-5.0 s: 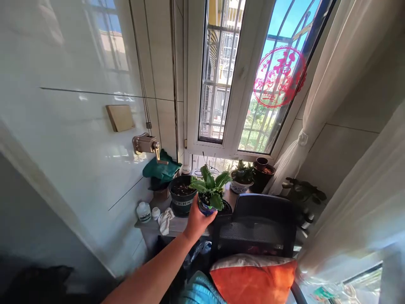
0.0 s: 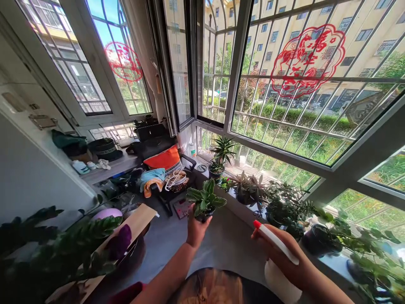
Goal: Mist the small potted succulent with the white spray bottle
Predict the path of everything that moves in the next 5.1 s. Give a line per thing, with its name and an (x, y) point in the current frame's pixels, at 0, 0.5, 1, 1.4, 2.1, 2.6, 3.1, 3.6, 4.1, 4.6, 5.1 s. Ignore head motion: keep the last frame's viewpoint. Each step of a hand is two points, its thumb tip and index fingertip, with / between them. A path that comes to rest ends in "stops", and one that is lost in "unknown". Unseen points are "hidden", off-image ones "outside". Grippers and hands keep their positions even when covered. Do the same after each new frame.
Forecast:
small succulent in a blue bottle pot: (204, 207) (215, 209) (235, 216) (254, 223) (255, 225) (252, 224) (255, 224) (257, 224) (286, 251) (285, 248) (275, 243)
white spray bottle with red nozzle: (280, 263) (298, 293) outside outside outside outside outside outside outside outside outside
left hand: (209, 214)/(199, 205) (219, 218)/(211, 208) unknown
right hand: (260, 240)/(253, 241) (282, 274)/(273, 255) outside/(312, 284) outside/(337, 292) outside/(327, 276) unknown

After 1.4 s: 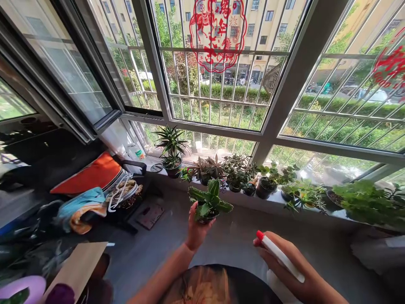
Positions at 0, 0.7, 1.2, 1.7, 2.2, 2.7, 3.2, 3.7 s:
small succulent in a blue bottle pot: (207, 208) (208, 209) (205, 210) (209, 208) (212, 206) (239, 215) (237, 214) (230, 213)
white spray bottle with red nozzle: (281, 271) (269, 265) (259, 266) (248, 267) (259, 251) (292, 259) (293, 252) (275, 245)
right hand: (267, 258)/(260, 238) (257, 254)/(249, 233) unknown

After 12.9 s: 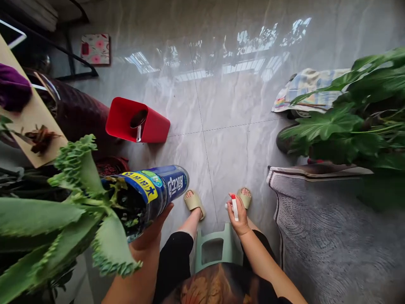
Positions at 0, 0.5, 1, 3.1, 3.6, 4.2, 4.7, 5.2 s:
small succulent in a blue bottle pot: hidden (152, 192) hidden hidden outside (113, 300) (113, 300) (116, 298)
white spray bottle with red nozzle: (235, 209) (241, 201) (259, 234) outside outside outside outside outside
right hand: (230, 203)/(230, 194) (236, 199)/(234, 188) (250, 229)/(252, 219) outside outside outside outside outside

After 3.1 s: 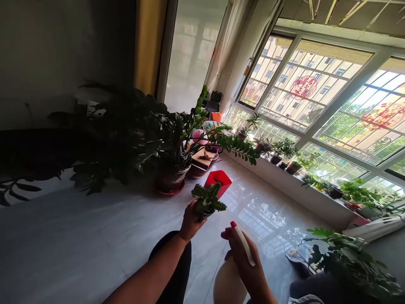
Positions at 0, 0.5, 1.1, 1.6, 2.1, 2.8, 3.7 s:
white spray bottle with red nozzle: (234, 267) (243, 282) (244, 282) (244, 282) (242, 283) (245, 282) (247, 281)
right hand: (231, 238)/(225, 228) (238, 247)/(231, 237) (237, 246)/(231, 239) (233, 245)/(230, 259) (231, 248)/(226, 248) (235, 245)/(228, 245) (238, 242)/(233, 252)

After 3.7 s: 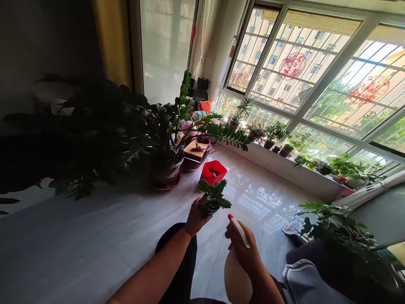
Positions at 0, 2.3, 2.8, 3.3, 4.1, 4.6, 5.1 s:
white spray bottle with red nozzle: (239, 259) (222, 251) (234, 254) (234, 259) (233, 254) (231, 251) (245, 259)
right hand: (228, 225)/(226, 235) (217, 231)/(215, 234) (225, 231)/(224, 238) (224, 231)/(226, 243) (222, 223)/(225, 235) (220, 222)/(224, 234) (238, 226)/(237, 237)

